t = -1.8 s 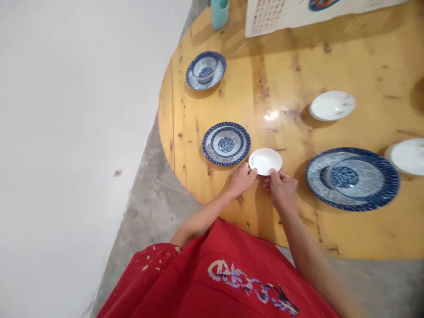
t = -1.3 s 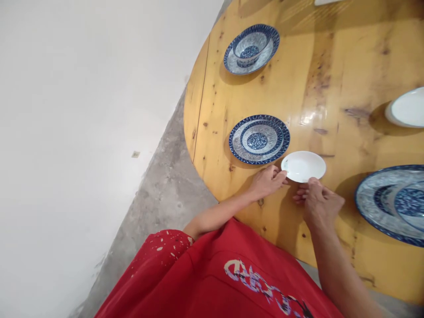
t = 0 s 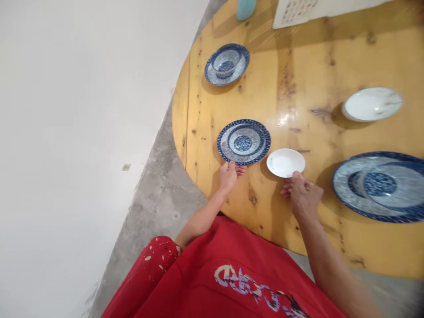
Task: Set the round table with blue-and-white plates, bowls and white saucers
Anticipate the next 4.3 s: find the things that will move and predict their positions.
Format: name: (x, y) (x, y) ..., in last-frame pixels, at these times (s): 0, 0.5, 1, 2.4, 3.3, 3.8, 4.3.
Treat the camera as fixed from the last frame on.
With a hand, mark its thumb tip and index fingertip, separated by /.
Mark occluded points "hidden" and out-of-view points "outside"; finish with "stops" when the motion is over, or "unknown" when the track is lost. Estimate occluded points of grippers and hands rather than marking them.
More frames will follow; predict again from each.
left hand: (233, 160)/(238, 166) (231, 158)/(237, 163) (230, 158)/(236, 164) (232, 168)/(236, 174) (222, 158)/(225, 163) stops

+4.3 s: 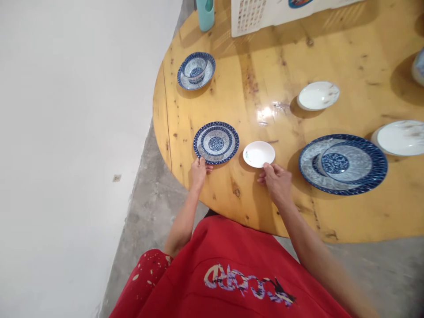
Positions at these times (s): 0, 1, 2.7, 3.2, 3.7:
white saucer with small blue-green motif: (259, 155) (255, 156) (257, 163) stops
white saucer with brownish floral pattern: (318, 95) (318, 95) (309, 102) (243, 98) (200, 109)
left hand: (202, 157)/(206, 162) (240, 163)/(242, 172) (299, 105)/(294, 108) (230, 103)/(232, 112) (188, 110)/(192, 116)

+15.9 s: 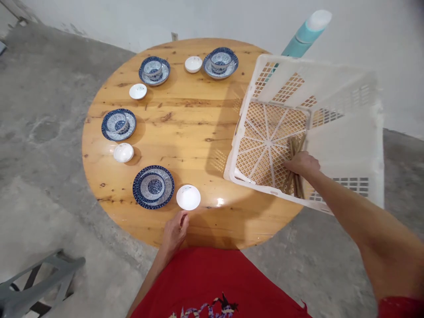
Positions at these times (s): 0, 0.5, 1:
left hand: (186, 217)/(189, 217) (190, 219)/(192, 218) (193, 224)/(196, 222)

